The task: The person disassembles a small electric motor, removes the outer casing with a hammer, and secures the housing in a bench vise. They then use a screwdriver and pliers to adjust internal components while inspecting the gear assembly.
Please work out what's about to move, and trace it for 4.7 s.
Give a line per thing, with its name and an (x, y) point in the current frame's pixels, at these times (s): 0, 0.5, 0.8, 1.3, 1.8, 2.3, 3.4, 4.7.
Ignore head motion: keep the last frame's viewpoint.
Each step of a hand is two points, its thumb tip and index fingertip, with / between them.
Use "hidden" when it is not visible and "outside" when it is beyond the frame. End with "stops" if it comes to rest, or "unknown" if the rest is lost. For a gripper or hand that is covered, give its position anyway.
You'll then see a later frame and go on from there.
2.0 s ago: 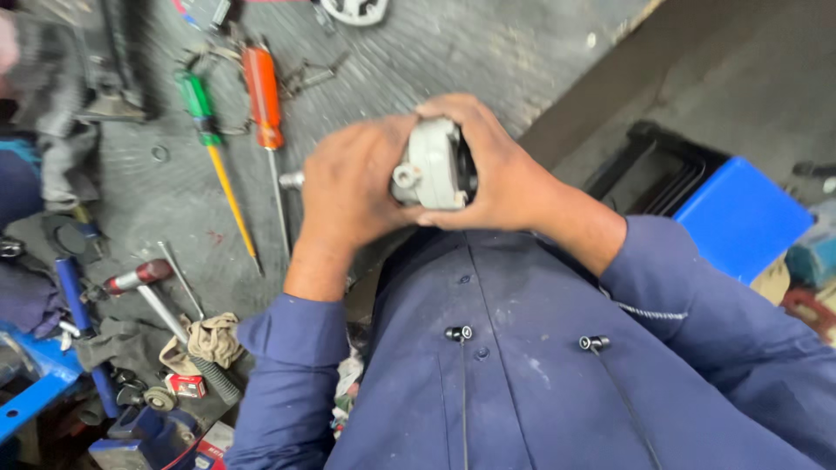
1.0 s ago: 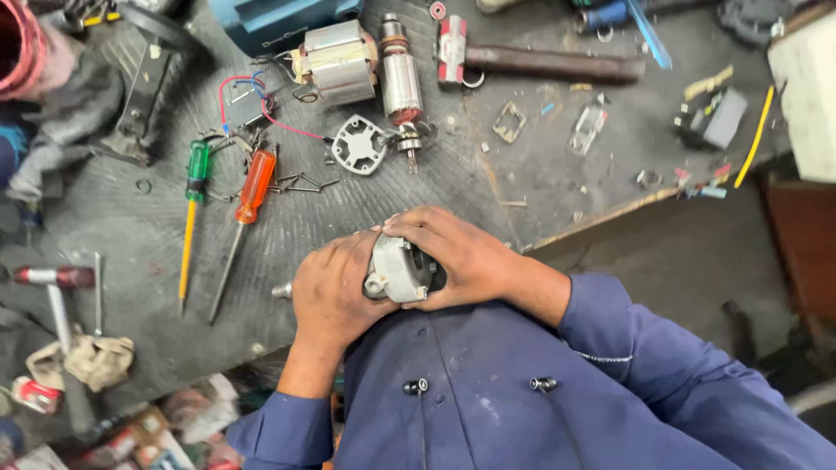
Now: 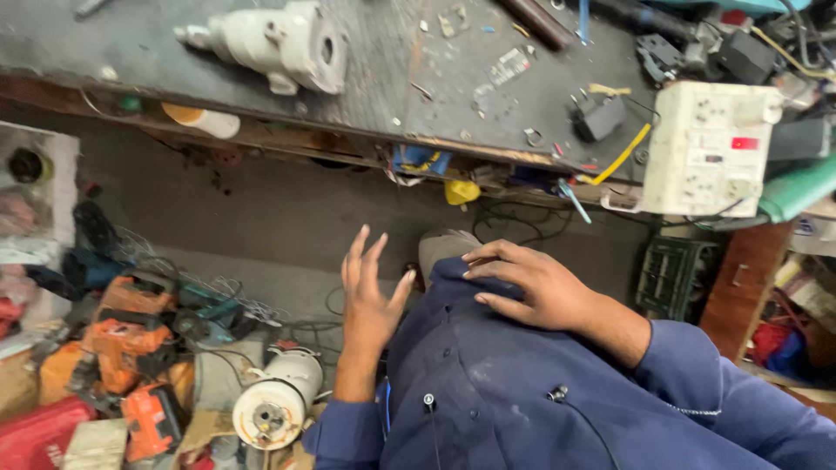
left hand: (409, 279)/(382, 239) (604, 332)/(590, 295) (819, 390)/(814, 379) outside (818, 244)/(795, 206) outside (828, 195)/(799, 200) (582, 413)/(579, 413)
right hand: (482, 302)/(470, 277) (651, 358)/(641, 318) outside outside (778, 233)/(792, 206) (797, 231)/(797, 199) outside (625, 314)/(604, 295)

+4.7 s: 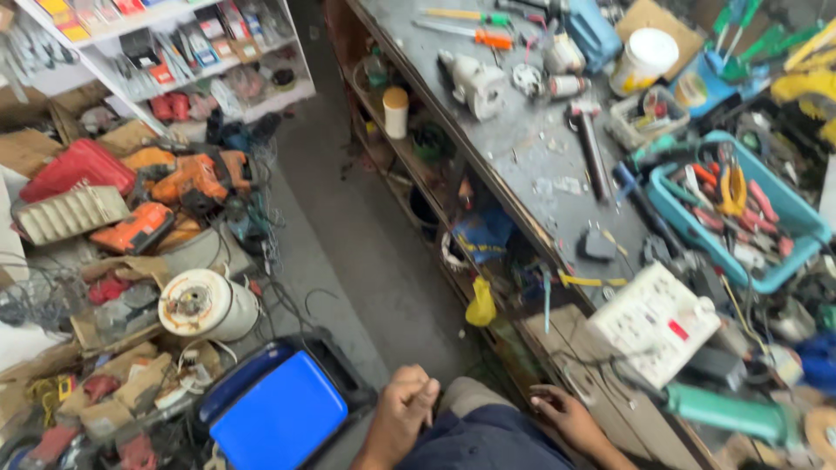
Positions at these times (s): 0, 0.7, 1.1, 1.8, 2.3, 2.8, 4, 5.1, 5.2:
grey metal gearbox housing with gears: (468, 78) (468, 78) (473, 85) (473, 58) (474, 41) (472, 44) (469, 30) stops
grey metal gearbox cover: (489, 94) (489, 94) (498, 104) (496, 85) (488, 75) (482, 83) (474, 79) (477, 96) (477, 98)
left hand: (429, 391)/(421, 417) (374, 156)/(371, 168) (412, 85)/(412, 90) (427, 37)/(431, 43) (453, 45)/(461, 41) (456, 65)/(464, 54) (449, 79)/(482, 52) (440, 18)/(446, 8) (431, 10)/(436, 0)
right hand: (517, 386)/(513, 374) (471, 113)/(502, 83) (478, 112)/(515, 91) (470, 90)/(508, 79) (455, 93)/(490, 84) (455, 103)/(507, 90) (451, 89)/(495, 65) (451, 102)/(499, 81) (450, 103)/(499, 83)

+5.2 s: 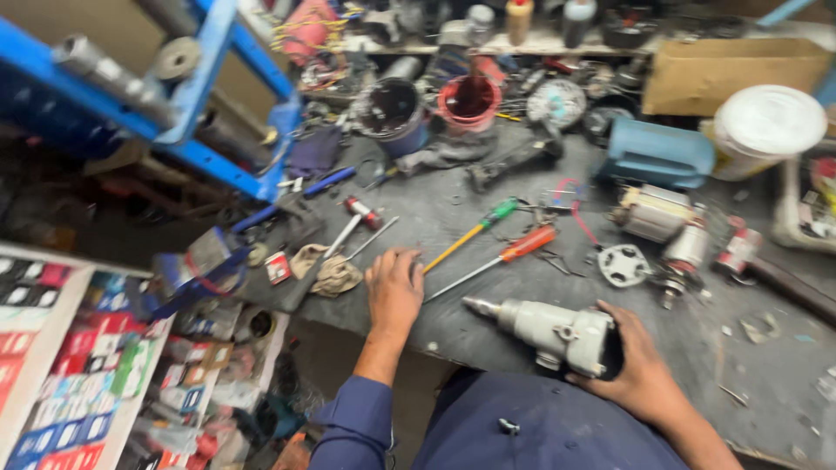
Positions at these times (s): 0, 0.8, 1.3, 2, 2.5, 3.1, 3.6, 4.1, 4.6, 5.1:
grey metal gearbox housing with gears: (541, 326) (478, 312) (431, 262) (419, 264) (409, 258) (402, 303) (402, 303) (402, 303) (456, 321) (538, 343)
grey metal gearbox cover: (593, 343) (512, 344) (463, 312) (453, 320) (448, 317) (505, 321) (515, 338) (551, 313) (572, 292) (572, 292)
red-headed mallet with grey grip: (333, 248) (330, 237) (408, 340) (401, 342) (395, 343) (317, 323) (379, 270) (380, 250) stops
left hand: (418, 266)/(413, 251) (308, 263)/(298, 259) (381, 371)/(383, 345) (344, 403)/(359, 381) (360, 363)/(368, 347) (315, 353)/(329, 359) (376, 301)/(372, 290) (433, 353)/(427, 271) (462, 351)/(495, 304) (508, 419)/(505, 292)
right hand: (571, 380)/(599, 302) (501, 375)/(521, 296) (444, 331)/(477, 273) (435, 330)/(463, 286) (430, 319)/(458, 276) (468, 306)/(509, 295) (462, 347)/(541, 303) (592, 299)/(566, 294) (466, 374)/(512, 292) (521, 403)/(562, 318)

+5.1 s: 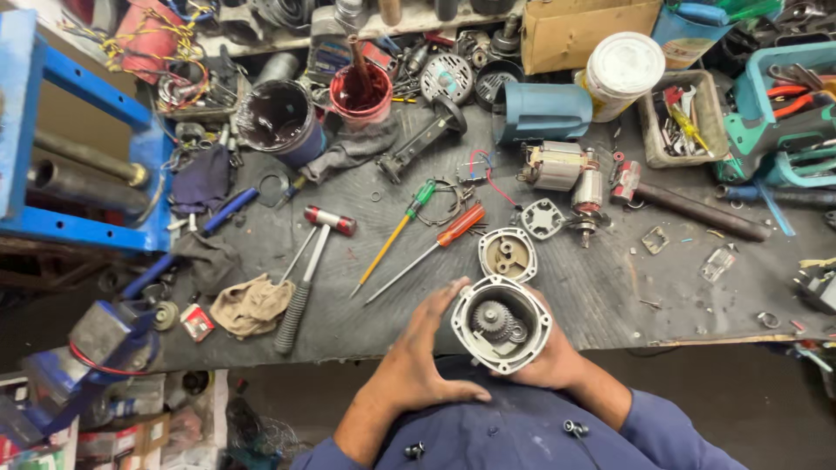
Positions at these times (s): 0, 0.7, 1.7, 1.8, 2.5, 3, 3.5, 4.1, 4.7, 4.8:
grey metal gearbox housing with gears: (500, 324) (518, 359) outside outside outside outside outside outside outside outside
steel bench vise handle: (26, 394) (26, 394) (26, 394) (26, 394) (26, 394) (26, 394) (26, 394) (50, 393) (80, 467) (109, 459)
left hand: (488, 397)/(452, 279) (497, 393)/(455, 333) outside outside outside outside outside (27, 393)/(61, 374) outside outside
right hand: (492, 374)/(507, 284) (515, 401)/(487, 320) outside/(257, 436) outside/(255, 440) outside/(206, 455) outside/(138, 445) outside/(79, 421) (57, 440)/(49, 365) outside outside

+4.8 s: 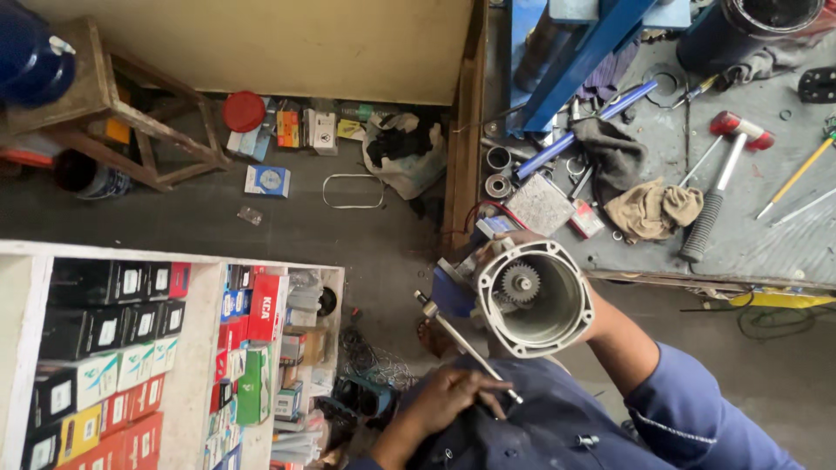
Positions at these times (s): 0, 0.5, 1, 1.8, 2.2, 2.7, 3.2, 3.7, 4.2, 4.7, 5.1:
grey metal gearbox housing with gears: (533, 298) (535, 295) (527, 291) (525, 280) (533, 281) (522, 281) (513, 282) (509, 282) (512, 285) (507, 287) (502, 282)
steel bench vise handle: (470, 350) (468, 352) (465, 338) (432, 323) (398, 264) hidden hidden hidden hidden hidden hidden
left hand: (482, 374)/(509, 381) (455, 391)/(471, 389) (473, 368)/(458, 390) (443, 355)/(429, 372) (384, 244)/(388, 209) (473, 300)/(451, 261) (542, 296)/(538, 253) (545, 290)/(535, 255) (527, 290)/(533, 261) (533, 294)/(534, 257) (535, 289)/(519, 260)
right hand: (526, 350)/(500, 245) (520, 342)/(503, 247) (520, 335)/(504, 247) (523, 339)/(502, 233) (532, 342)/(522, 217) (524, 347)/(519, 230) (513, 338)/(516, 235) (515, 332)/(514, 228) (517, 336)/(515, 232) (513, 337)/(508, 237) (511, 335)/(510, 228)

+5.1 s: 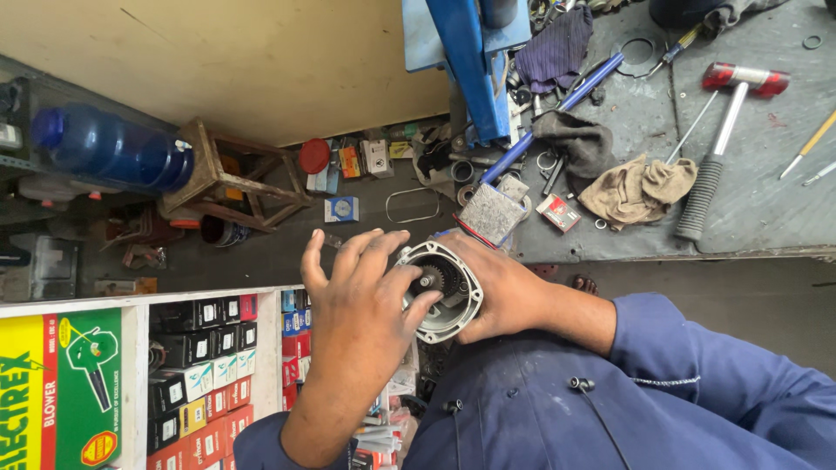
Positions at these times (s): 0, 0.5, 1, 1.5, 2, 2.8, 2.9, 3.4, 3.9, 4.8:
grey metal gearbox housing with gears: (436, 291) (435, 289) (436, 290) (438, 289) (438, 288) (442, 287) (442, 286) (442, 284) (442, 286) (459, 297)
left hand: (431, 298)/(414, 276) (425, 301)/(421, 268) (439, 291)/(408, 279) (429, 301)/(420, 267) (448, 318)/(433, 269) (425, 320)/(437, 285) (433, 320)/(442, 287) (432, 324)/(406, 282) (453, 331)/(434, 276) (401, 313)/(378, 277)
right hand: (456, 336)/(432, 244) (456, 336)/(431, 244) (456, 334)/(431, 245) (457, 332)/(431, 245) (457, 332)/(433, 242) (461, 330)/(436, 244) (460, 330)/(437, 239) (460, 331)/(434, 242) (460, 331)/(437, 243) (471, 341)/(433, 265)

